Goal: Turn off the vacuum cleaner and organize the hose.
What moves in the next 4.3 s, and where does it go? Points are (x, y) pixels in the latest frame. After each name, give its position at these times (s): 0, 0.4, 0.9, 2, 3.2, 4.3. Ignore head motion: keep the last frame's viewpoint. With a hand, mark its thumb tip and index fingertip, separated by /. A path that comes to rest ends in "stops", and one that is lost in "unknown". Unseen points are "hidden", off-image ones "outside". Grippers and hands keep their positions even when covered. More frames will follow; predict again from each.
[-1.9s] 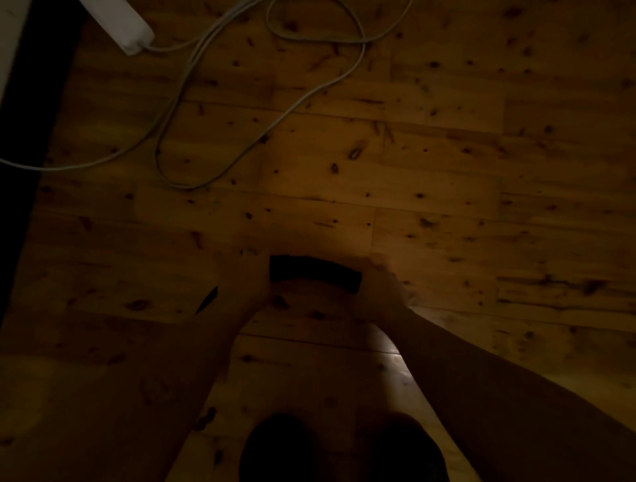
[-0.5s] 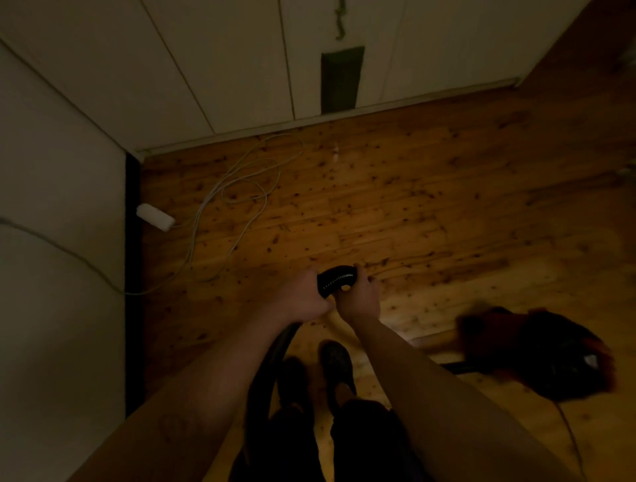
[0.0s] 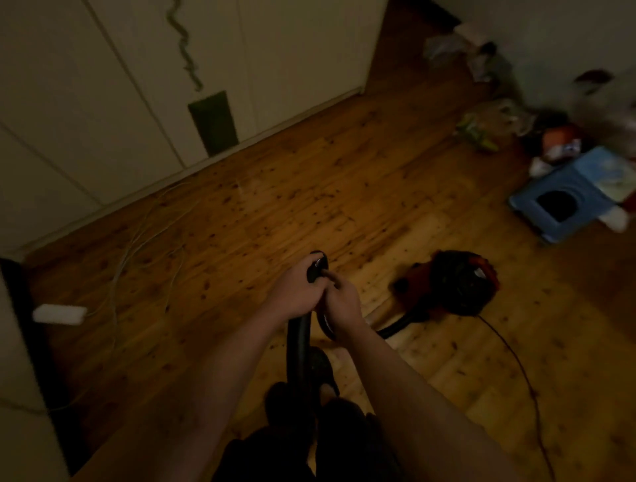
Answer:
black ribbed vacuum hose: (299, 338) (391, 347) (524, 345) outside (628, 340) (498, 323)
left hand: (324, 273)/(322, 248) (386, 300)/(392, 277) (518, 369)/(514, 331) (621, 333)/(623, 312) (615, 285)/(606, 268) (496, 263)/(482, 256)
right hand: (322, 278)/(318, 273) (361, 285)/(358, 297) (530, 378)/(524, 356) outside/(619, 307) outside (506, 296)/(513, 302)

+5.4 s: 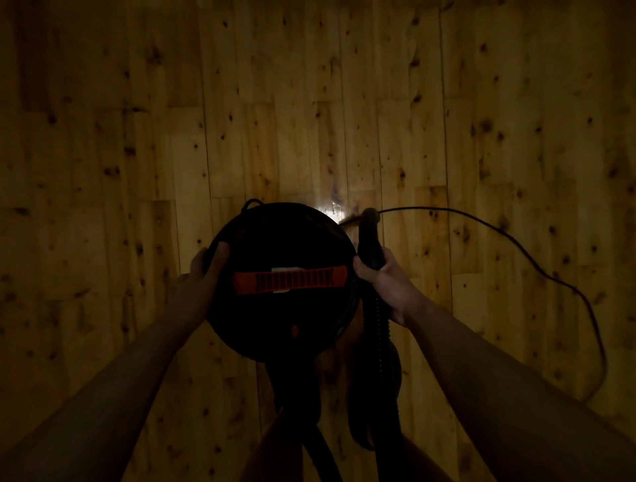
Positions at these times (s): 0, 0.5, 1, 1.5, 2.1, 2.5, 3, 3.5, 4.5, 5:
black ribbed vacuum hose: (377, 333) (393, 344) (438, 375) outside hidden hidden hidden hidden hidden hidden
black and red canister vacuum cleaner: (284, 281) (293, 275) (306, 261) (412, 164) hidden hidden hidden hidden hidden hidden
left hand: (218, 245)/(214, 240) (231, 252)/(215, 231) (192, 222)/(221, 186) unknown
right hand: (349, 258)/(361, 246) (371, 251)/(382, 239) (425, 241)/(437, 226) outside unknown

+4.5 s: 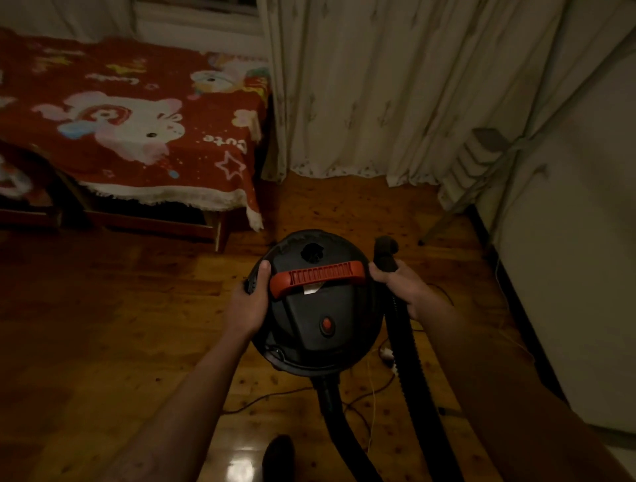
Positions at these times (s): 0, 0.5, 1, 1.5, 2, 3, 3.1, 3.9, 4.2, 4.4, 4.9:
black ribbed vacuum hose: (405, 358) (419, 310) (451, 268) (464, 246) (446, 210) (433, 232) (428, 242) (418, 258) stops
black and red canister vacuum cleaner: (316, 301) (341, 270) (371, 244) (389, 234) (388, 229) (385, 252) (382, 258) (381, 274) (381, 275) (382, 275) (383, 269)
left hand: (265, 258)/(256, 275) (308, 198)/(299, 224) (377, 162)/(351, 188) (396, 154)/(379, 171) (393, 147)/(385, 167) (396, 186)/(385, 195) (394, 194)/(382, 203) (389, 218)/(378, 224) (390, 219)/(377, 227) (389, 220)/(379, 227) (393, 219)/(384, 225)
right hand: (365, 264)/(374, 263) (392, 225)/(395, 232) (433, 194)/(433, 205) (453, 178)/(451, 190) (436, 167)/(434, 182) (431, 205)/(429, 210) (427, 215)/(426, 220) (419, 233)/(417, 241) (418, 234)/(417, 242) stops

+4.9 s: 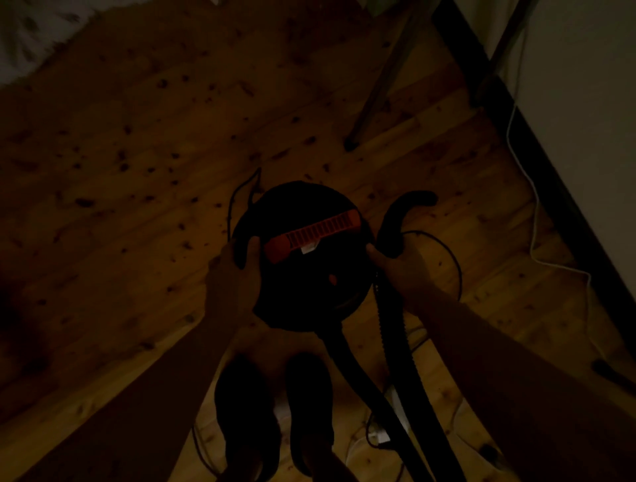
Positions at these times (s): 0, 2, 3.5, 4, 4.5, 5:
black ribbed vacuum hose: (394, 333) outside (149, 386) (129, 354) (87, 399) (87, 399)
black and red canister vacuum cleaner: (304, 255) (335, 237) stops
left hand: (258, 232)/(243, 235) (38, 422)/(10, 382) (110, 430)/(89, 411) (113, 391)/(93, 374) (91, 418)/(70, 402) outside
right hand: (362, 241)/(373, 234) (52, 454)/(58, 377) (166, 384)/(175, 359) (141, 346)/(142, 318) (115, 390)/(136, 350) outside/(36, 425)

